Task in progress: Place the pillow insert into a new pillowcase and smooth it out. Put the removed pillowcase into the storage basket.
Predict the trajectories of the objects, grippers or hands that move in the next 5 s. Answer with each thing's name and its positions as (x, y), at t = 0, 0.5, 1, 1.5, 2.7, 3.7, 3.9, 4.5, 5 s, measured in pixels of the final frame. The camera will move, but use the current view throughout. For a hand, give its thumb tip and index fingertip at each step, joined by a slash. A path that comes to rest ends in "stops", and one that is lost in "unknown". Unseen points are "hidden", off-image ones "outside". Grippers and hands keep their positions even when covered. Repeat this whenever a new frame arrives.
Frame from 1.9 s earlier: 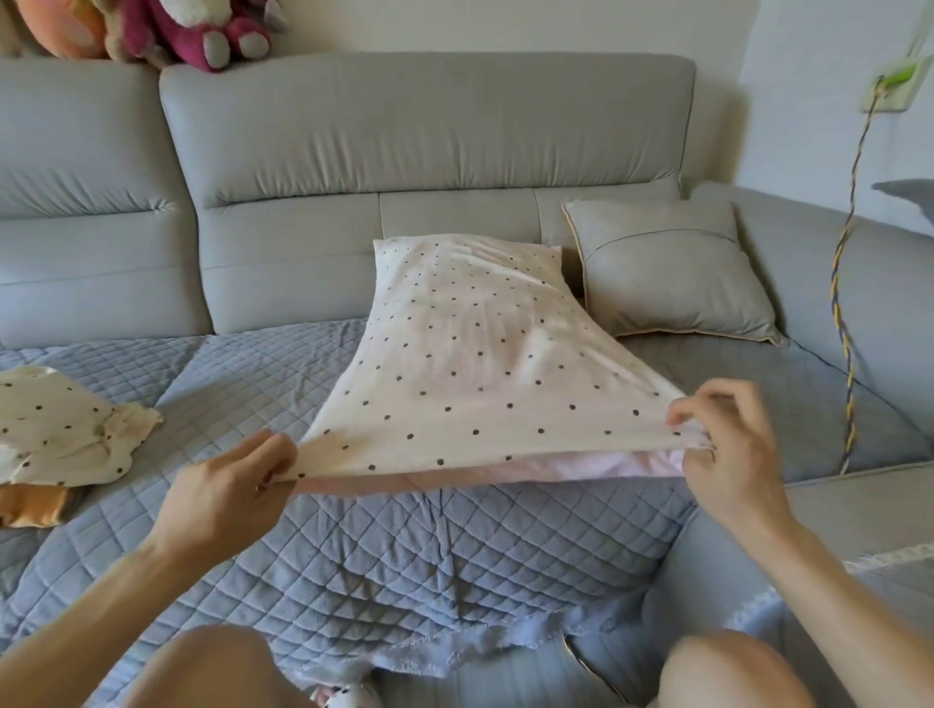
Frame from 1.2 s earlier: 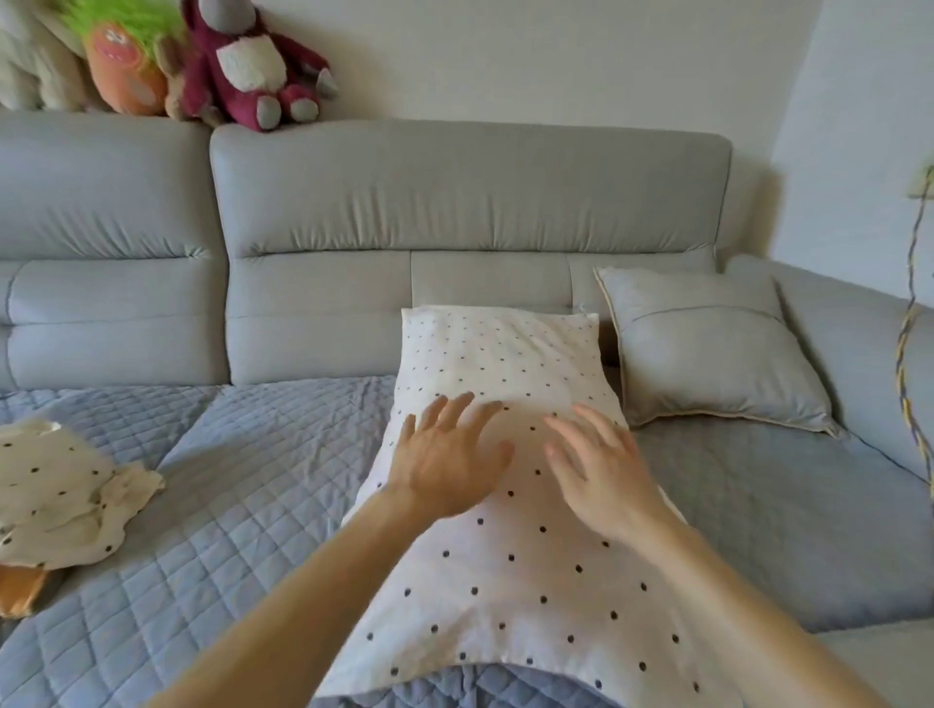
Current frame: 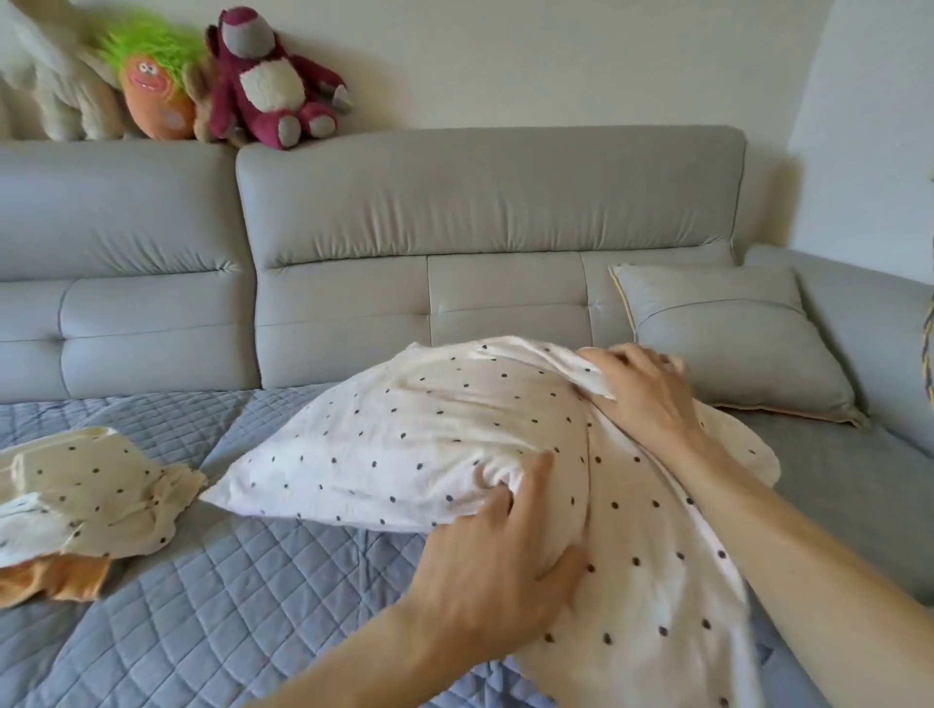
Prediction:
pillow in white polka-dot case: (511, 453) (505, 505) (482, 500) (455, 503) (453, 485) (397, 344) (395, 342) (402, 340) (312, 337)
left hand: (585, 545)/(558, 452) (438, 442)/(413, 407) (365, 424)/(308, 444) (376, 426)/(362, 394) (298, 441)/(264, 447) (318, 352)/(296, 330) (345, 375)/(313, 346) (344, 395)/(318, 363) (238, 481)/(231, 444)
right hand: (591, 387)/(588, 355) (568, 516)/(607, 461) (602, 497)/(690, 479) (521, 413)/(526, 386) (567, 431)/(595, 440) (438, 321)/(458, 309) (430, 319)/(442, 301) (434, 387)/(439, 357) (348, 460)/(340, 436)

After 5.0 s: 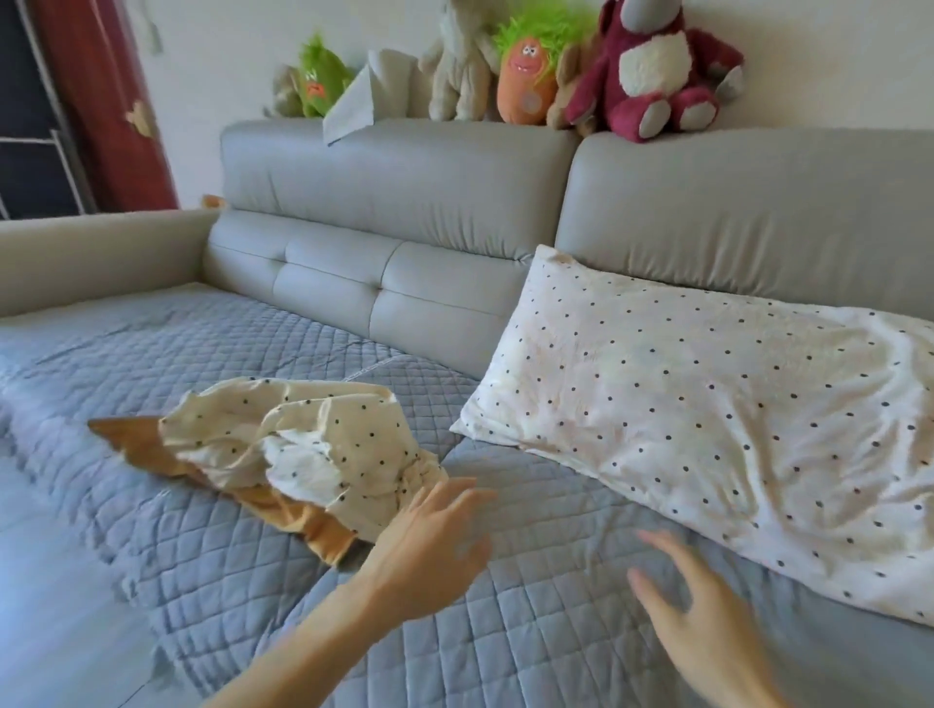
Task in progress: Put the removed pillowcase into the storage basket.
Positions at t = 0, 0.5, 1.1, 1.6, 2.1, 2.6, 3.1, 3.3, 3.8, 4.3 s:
crumpled cream polka-dot pillowcase: (309, 445) (309, 445) (337, 462) (435, 492) (424, 488) (405, 298) (139, 242) (8, 261) outside outside
orange and gray pillowcase: (241, 493) (241, 493) (235, 470) (244, 471) (225, 419) (57, 95) hidden hidden outside outside
left hand: (493, 533)/(499, 480) (337, 562)/(322, 513) (336, 536)/(338, 513) (261, 595)/(345, 516) (292, 506)/(347, 448) outside unknown
right hand: (626, 577)/(626, 538) (335, 516)/(353, 434) (408, 444)/(394, 423) (474, 505)/(481, 470) (475, 471)/(466, 476) (353, 60)/(359, 86) outside outside outside outside

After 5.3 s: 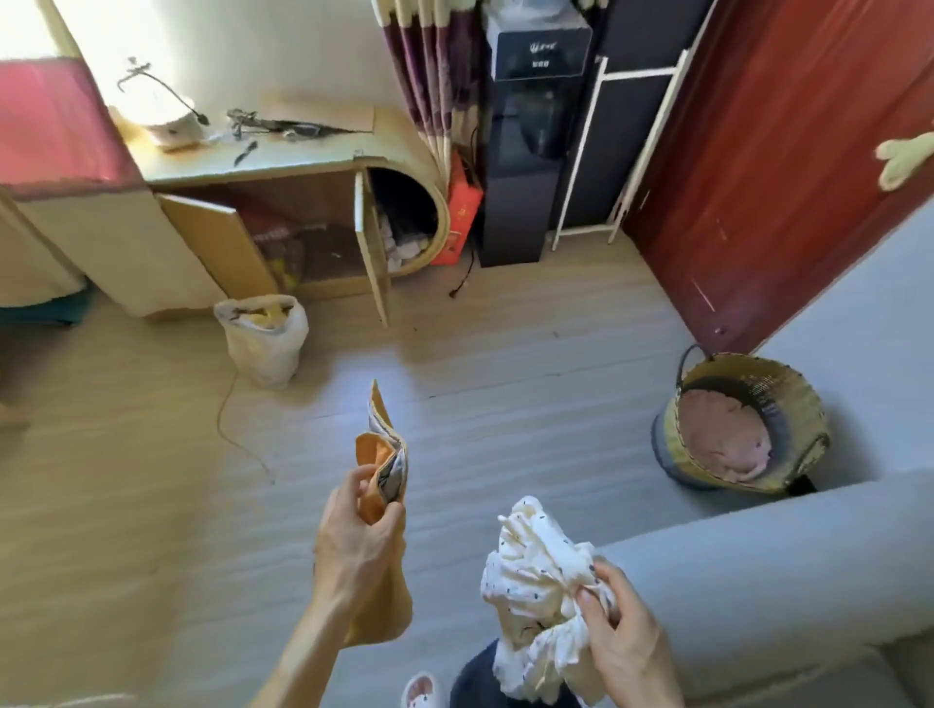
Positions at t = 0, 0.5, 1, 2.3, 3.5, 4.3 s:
crumpled cream polka-dot pillowcase: (540, 599) (609, 357) (698, 309) (803, 393) (707, 415) (707, 415)
orange and gray pillowcase: (379, 526) (534, 297) (655, 221) (875, 299) (848, 341) (766, 404)
left hand: (397, 505)/(386, 473) (507, 300)/(511, 277) (664, 224)/(669, 209) (865, 289)/(878, 284) (840, 329)/(863, 335) (739, 371)/(747, 358)
right hand: (577, 596)/(580, 570) (643, 345)/(645, 339) (731, 296)/(735, 305) (818, 375)/(820, 384) (839, 345)/(849, 346) (763, 426)/(778, 427)

